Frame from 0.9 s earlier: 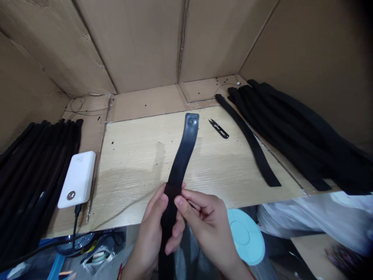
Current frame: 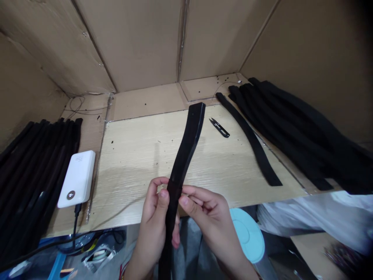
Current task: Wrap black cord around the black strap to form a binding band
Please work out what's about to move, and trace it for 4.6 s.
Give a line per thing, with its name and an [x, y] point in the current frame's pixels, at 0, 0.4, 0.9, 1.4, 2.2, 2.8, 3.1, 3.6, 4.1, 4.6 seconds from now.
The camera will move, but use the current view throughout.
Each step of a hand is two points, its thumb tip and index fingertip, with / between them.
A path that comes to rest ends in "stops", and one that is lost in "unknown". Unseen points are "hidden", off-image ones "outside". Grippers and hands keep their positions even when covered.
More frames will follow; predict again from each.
black curved strap: [173, 201] [172, 202] [173, 201] [172, 205] [169, 207] [169, 209] [175, 211] [175, 206] [175, 203] [170, 201]
left hand: [166, 186]/[170, 183] [166, 186]/[177, 182] [172, 192]/[170, 197] [164, 189]/[176, 190] [168, 196]/[177, 196] [160, 199]/[175, 185] [160, 197]/[191, 193] [169, 195]/[179, 192] [172, 194]/[179, 187] [164, 194]/[171, 189]
right hand: [178, 198]/[166, 192] [173, 201]/[164, 183] [172, 201]/[174, 190] [178, 198]/[176, 197] [178, 203]/[175, 200] [175, 215]/[177, 200] [176, 215]/[169, 198] [176, 201]/[166, 205] [173, 202]/[165, 197] [176, 200]/[165, 203]

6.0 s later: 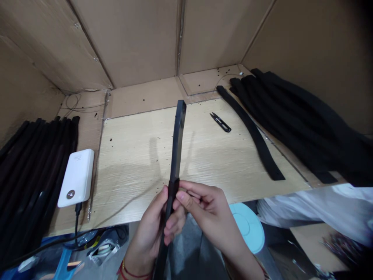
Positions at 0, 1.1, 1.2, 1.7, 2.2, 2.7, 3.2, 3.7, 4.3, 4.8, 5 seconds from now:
black curved strap: [171, 198] [174, 199] [174, 199] [172, 199] [173, 199] [171, 199] [169, 198] [164, 150] [158, 134] stops
thin black cord: hidden hidden hidden hidden hidden hidden hidden [203, 185] [194, 169] stops
left hand: [167, 184]/[178, 207] [167, 186]/[185, 213] [168, 188]/[185, 196] [167, 188]/[179, 179] [166, 185]/[176, 175] [168, 188]/[177, 182] [160, 186]/[177, 170] [167, 125]/[171, 135] [154, 118]/[169, 117] [166, 123]/[168, 132] [162, 119]/[167, 132]
right hand: [174, 193]/[169, 192] [176, 193]/[176, 199] [175, 193]/[173, 197] [178, 196]/[174, 194] [178, 193]/[178, 206] [180, 188]/[177, 206] [171, 198]/[170, 191] [158, 134]/[169, 148] [160, 121]/[162, 129] [163, 119]/[169, 129] [163, 118]/[168, 128]

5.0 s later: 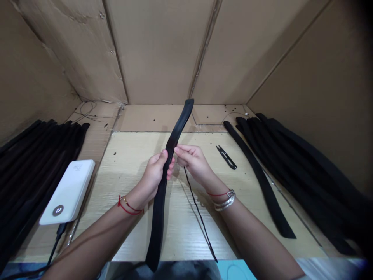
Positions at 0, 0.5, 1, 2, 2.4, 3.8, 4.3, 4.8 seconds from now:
thin black cord: [196, 206] [198, 207] [201, 207] [199, 209] [198, 214] [197, 207] stops
left hand: [172, 147]/[174, 160] [171, 150]/[173, 165] [181, 152]/[179, 161] [175, 151]/[180, 161] [173, 151]/[175, 170] [171, 148]/[179, 161] [167, 152]/[176, 164] [169, 147]/[178, 169]
right hand: [174, 147]/[176, 156] [175, 151]/[168, 152] [174, 150]/[176, 156] [177, 150]/[178, 153] [177, 155]/[170, 148] [178, 150]/[178, 148] [178, 152]/[174, 148] [175, 152]/[177, 151]

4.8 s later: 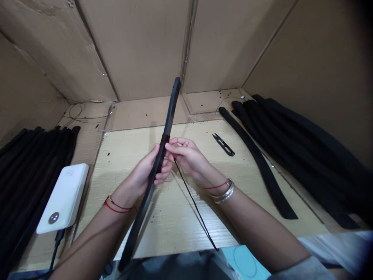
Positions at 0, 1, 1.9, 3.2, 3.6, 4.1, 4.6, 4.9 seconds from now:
left hand: [160, 141]/[171, 163] [155, 140]/[164, 166] [161, 143]/[170, 152] [157, 142]/[172, 157] [158, 140]/[166, 160] [159, 143]/[158, 170] [165, 141]/[169, 160] [165, 141]/[168, 158]
right hand: [165, 145]/[168, 145] [163, 147]/[166, 149] [169, 141]/[171, 141] [168, 143]/[169, 143] [166, 144]/[168, 144] [165, 149]/[159, 145] [164, 143]/[171, 150] [167, 143]/[170, 145]

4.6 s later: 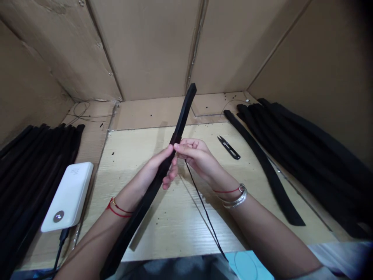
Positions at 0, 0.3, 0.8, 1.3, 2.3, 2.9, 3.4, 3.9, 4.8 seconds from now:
black curved strap: [167, 162] [167, 159] [166, 158] [166, 159] [172, 152] [174, 150] [173, 152] [174, 157] [171, 153]
left hand: [175, 143]/[177, 163] [174, 143]/[176, 160] [169, 141]/[173, 160] [168, 144]/[167, 166] [186, 155]/[179, 163] [182, 149]/[181, 162] [174, 148]/[171, 165] [169, 150]/[164, 174] [187, 156]/[176, 165]
right hand: [173, 145]/[179, 152] [176, 145]/[178, 147] [176, 145]/[177, 146] [176, 147]/[175, 150] [180, 141]/[179, 147] [180, 141]/[184, 149] [182, 141]/[190, 154] [184, 147]/[173, 147] [180, 140]/[173, 139]

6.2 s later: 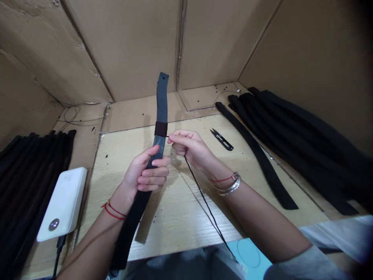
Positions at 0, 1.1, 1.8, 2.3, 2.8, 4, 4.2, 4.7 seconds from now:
black curved strap: [157, 152] [169, 162] [163, 148] [158, 150] [159, 151] [162, 150] [163, 154] [168, 147]
thin black cord: [202, 194] [200, 206] [201, 197] [200, 197] [200, 200] [203, 199] [201, 203] [203, 200]
left hand: [162, 148]/[152, 162] [166, 167]/[157, 188] [171, 147]/[174, 164] [161, 143]/[167, 165] [154, 148]/[148, 170] [162, 143]/[163, 164] [163, 148]/[158, 171] [176, 151]/[175, 164]
right hand: [169, 137]/[170, 143] [174, 156]/[159, 146] [168, 138]/[182, 150] [168, 137]/[178, 150] [167, 144]/[161, 142] [170, 137]/[184, 150] [173, 142]/[171, 153] [173, 136]/[179, 146]

